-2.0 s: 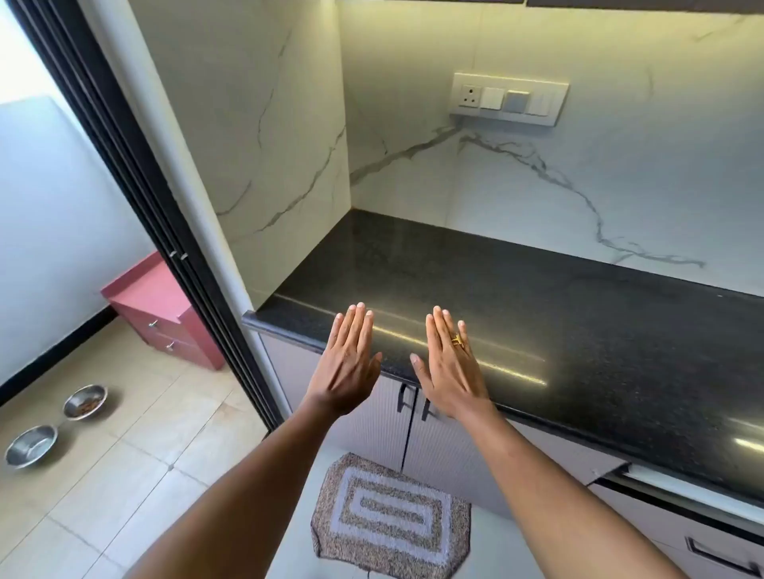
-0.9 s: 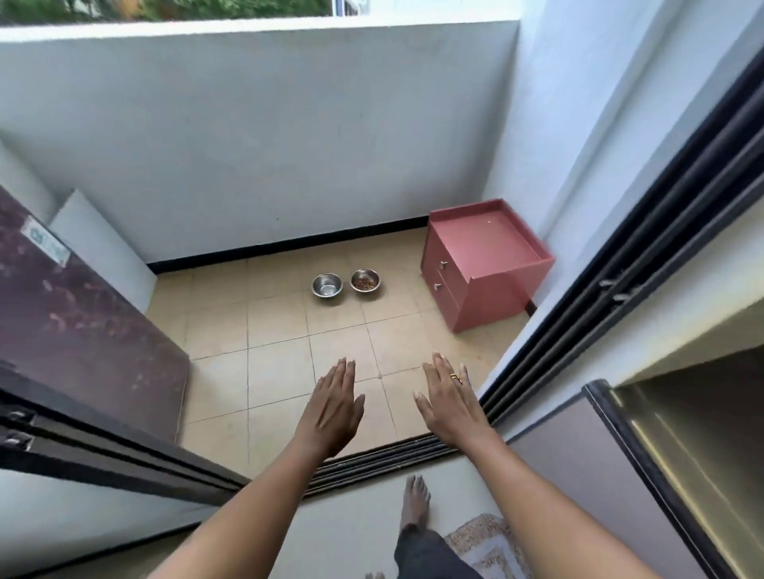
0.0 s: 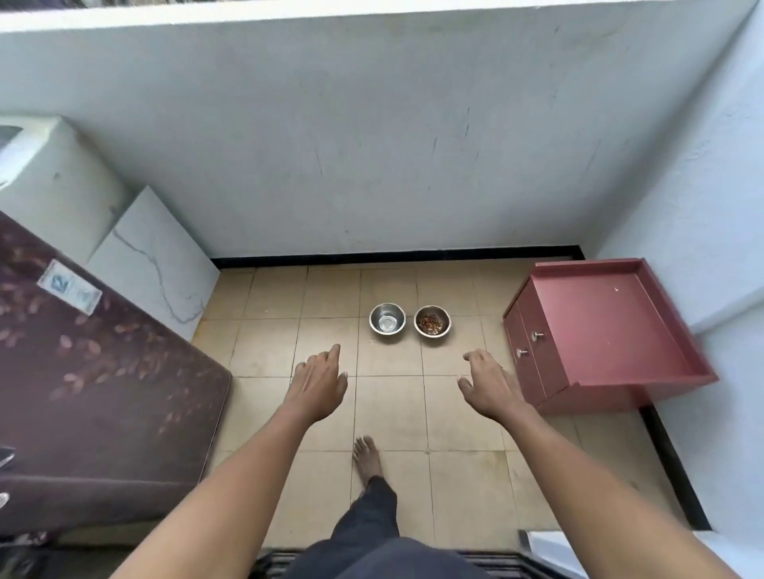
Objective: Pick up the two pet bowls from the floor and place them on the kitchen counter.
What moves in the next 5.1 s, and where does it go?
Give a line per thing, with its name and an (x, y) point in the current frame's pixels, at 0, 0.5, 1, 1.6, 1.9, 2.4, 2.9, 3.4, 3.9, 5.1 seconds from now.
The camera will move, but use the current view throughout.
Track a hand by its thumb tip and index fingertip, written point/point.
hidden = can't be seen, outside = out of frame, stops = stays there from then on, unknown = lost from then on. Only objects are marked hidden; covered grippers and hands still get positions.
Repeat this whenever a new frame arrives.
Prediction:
steel water bowl: (387, 319) (387, 319) (387, 319) (387, 317) (388, 316) (398, 274) (399, 230) (384, 237) (423, 290) outside
steel bowl with kibble: (432, 322) (432, 322) (432, 322) (432, 317) (434, 332) (443, 300) (453, 262) (459, 291) (477, 374) outside
left hand: (343, 373)/(334, 350) (354, 288)/(350, 276) (381, 294)/(374, 289) (375, 319)/(372, 322) (372, 319)/(374, 321) (378, 274)/(381, 276) (376, 225)/(377, 230) (357, 224)/(354, 227) (397, 260)/(391, 263) (585, 542)/(566, 542)
right hand: (463, 379)/(469, 361) (442, 301)/(448, 293) (437, 305)/(444, 301) (421, 333)/(420, 325) (410, 359)/(412, 342) (458, 294)/(460, 297) (470, 247)/(472, 265) (472, 304)/(463, 311) (490, 407)/(470, 408) outside

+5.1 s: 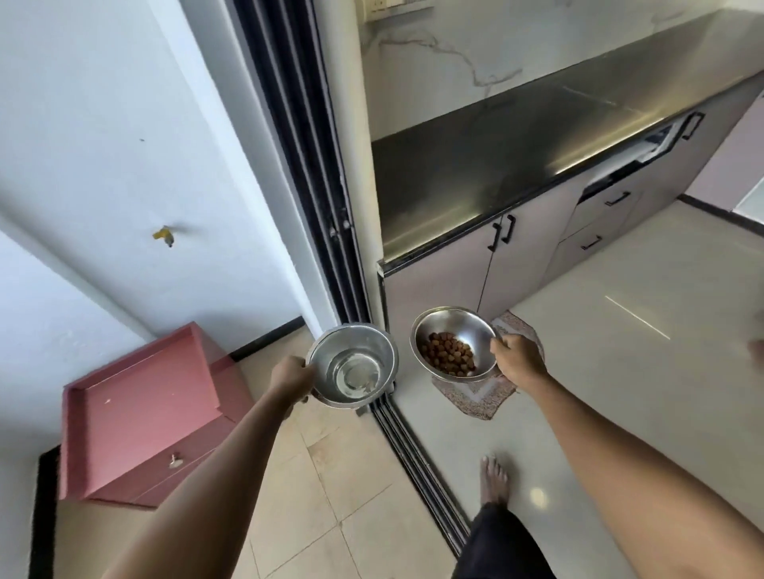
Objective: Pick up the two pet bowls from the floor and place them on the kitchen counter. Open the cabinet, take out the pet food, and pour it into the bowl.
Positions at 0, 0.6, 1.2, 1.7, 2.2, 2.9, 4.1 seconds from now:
steel water bowl: (352, 365) (450, 252) (446, 180) (444, 161) (451, 154) (440, 160) (444, 151)
steel bowl with kibble: (455, 344) (531, 227) (523, 151) (507, 129) (495, 136) (493, 138) (498, 131)
left hand: (308, 373)/(313, 384) (421, 253)/(428, 262) (423, 179)/(426, 186) (425, 161)/(428, 169) (439, 158)/(448, 163) (428, 163)/(433, 169) outside
right hand: (496, 343)/(495, 361) (565, 217)/(568, 230) (554, 141)/(552, 151) (533, 115)/(530, 125) (516, 119)/(516, 127) (515, 124)/(514, 132) outside

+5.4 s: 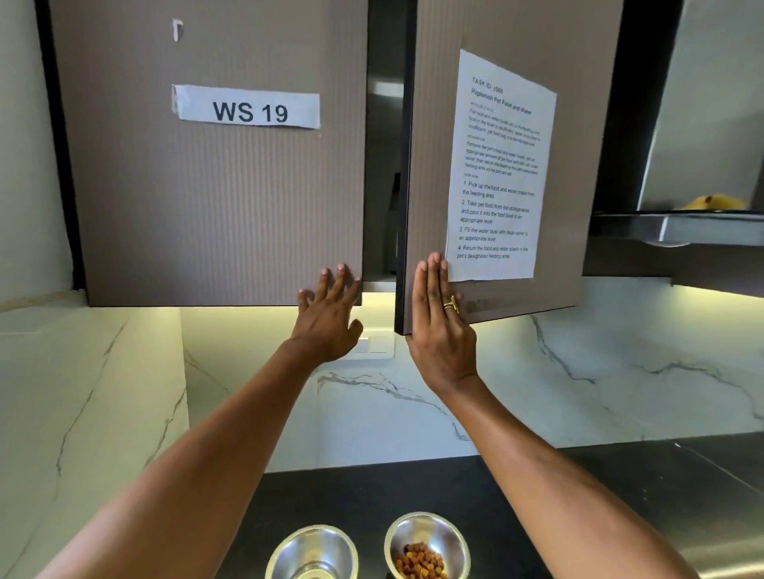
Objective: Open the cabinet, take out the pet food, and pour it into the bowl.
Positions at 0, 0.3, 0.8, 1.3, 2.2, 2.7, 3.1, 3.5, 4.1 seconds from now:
brown cabinet door with instruction sheet: (504, 155) (575, 137) outside outside (643, 194) stops
yellow pet food bag: hidden hidden (483, 235) (483, 235) (483, 235) (480, 237) (482, 237) (491, 235) (456, 389)
left hand: (360, 317)/(358, 272) (454, 313)/(455, 272) (672, 377)/(755, 305) (614, 388)/(638, 325) (448, 245)/(449, 248) (475, 222)/(456, 236) (477, 224)/(459, 236) (482, 223)/(464, 233) (448, 387)/(433, 367)
right hand: (430, 301)/(429, 264) (503, 344)/(535, 286) outside outside (516, 237)/(520, 236) (508, 217)/(498, 240) (507, 216)/(496, 238) (519, 213)/(512, 232) (499, 363)/(490, 380)

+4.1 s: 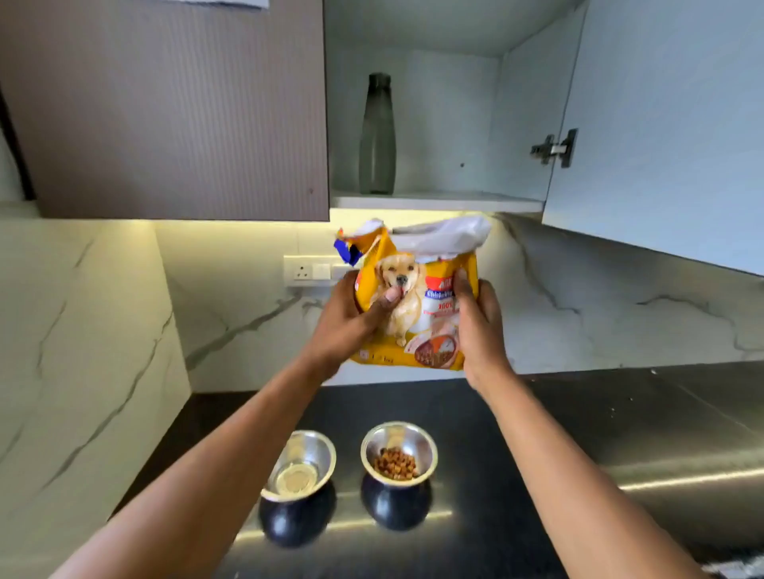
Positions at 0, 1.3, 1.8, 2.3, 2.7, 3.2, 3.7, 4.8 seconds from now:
yellow pet food bag: (413, 296) (350, 472) (346, 477) (349, 475) (348, 477) (346, 473) (343, 473) (343, 467)
left hand: (400, 290)/(391, 275) (347, 451)/(336, 438) (354, 439)/(347, 438) (363, 424)/(355, 427) (360, 423)/(358, 422) (362, 422)/(362, 416) (368, 415)/(363, 414) (361, 416)/(364, 411)
right hand: (458, 270)/(451, 289) (377, 449)/(362, 444) (377, 451)/(358, 451) (382, 451)/(358, 455) (384, 454)/(359, 460) (381, 454)/(353, 462) (381, 456)/(352, 467) (381, 448)/(350, 453)

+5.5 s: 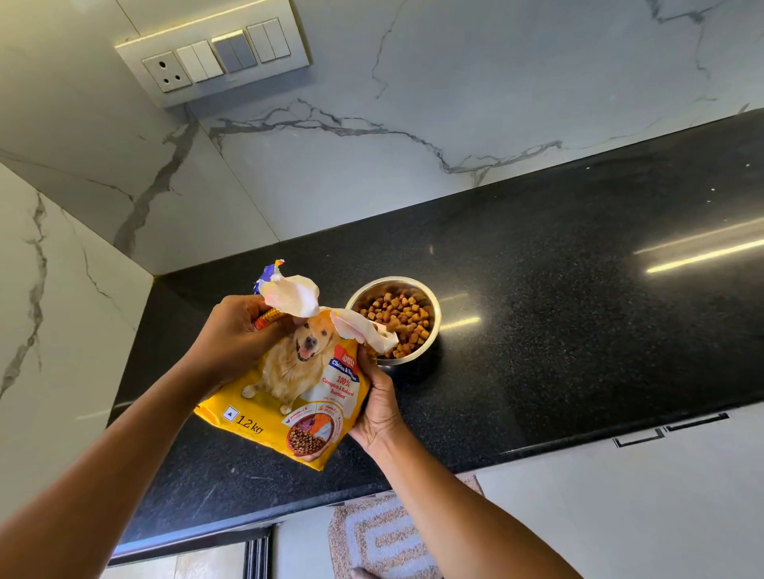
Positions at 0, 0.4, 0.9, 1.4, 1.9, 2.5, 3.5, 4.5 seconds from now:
yellow pet food bag: (294, 377) (295, 385) (295, 384) (291, 387) (292, 385) (304, 371) (356, 430) (356, 389)
left hand: (295, 317)/(300, 305) (299, 321)/(304, 310) (300, 320)/(302, 314) (299, 322)/(300, 310) (298, 315)/(298, 310) (297, 307)/(300, 305) (307, 448)/(300, 416) (311, 446)/(294, 402)
right hand: (347, 348)/(322, 345) (349, 354)/(322, 354) (353, 350)/(324, 348) (348, 358)/(318, 357) (352, 352)/(324, 354) (368, 338)/(336, 341) (401, 411)/(375, 393) (382, 422)/(397, 365)

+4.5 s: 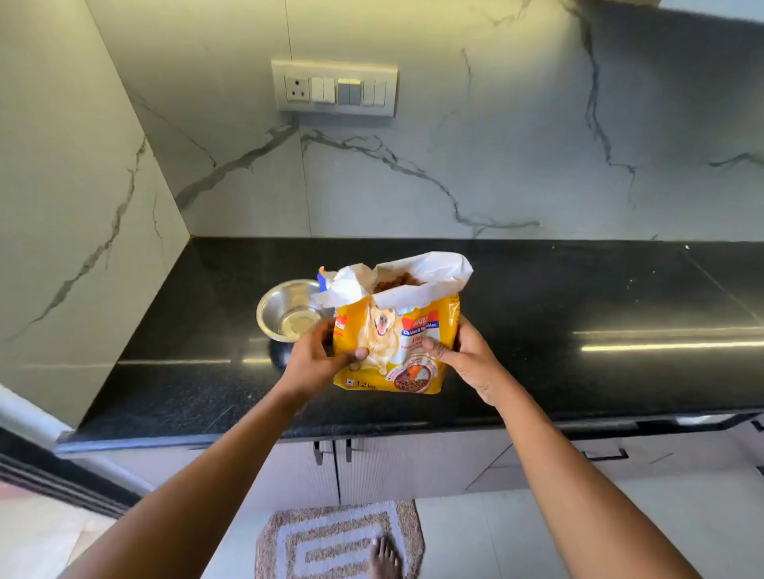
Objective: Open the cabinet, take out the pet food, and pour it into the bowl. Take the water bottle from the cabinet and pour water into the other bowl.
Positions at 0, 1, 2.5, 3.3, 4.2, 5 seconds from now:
yellow pet food bag: (394, 328) outside outside outside outside hidden
translucent green water bottle: hidden outside outside outside (357, 124) (347, 318)
left hand: (365, 351)/(349, 326) outside outside outside (329, 140)/(336, 149) (244, 338)/(242, 328)
right hand: (421, 340)/(427, 316) outside outside outside (341, 157)/(376, 130) (332, 341)/(350, 316)

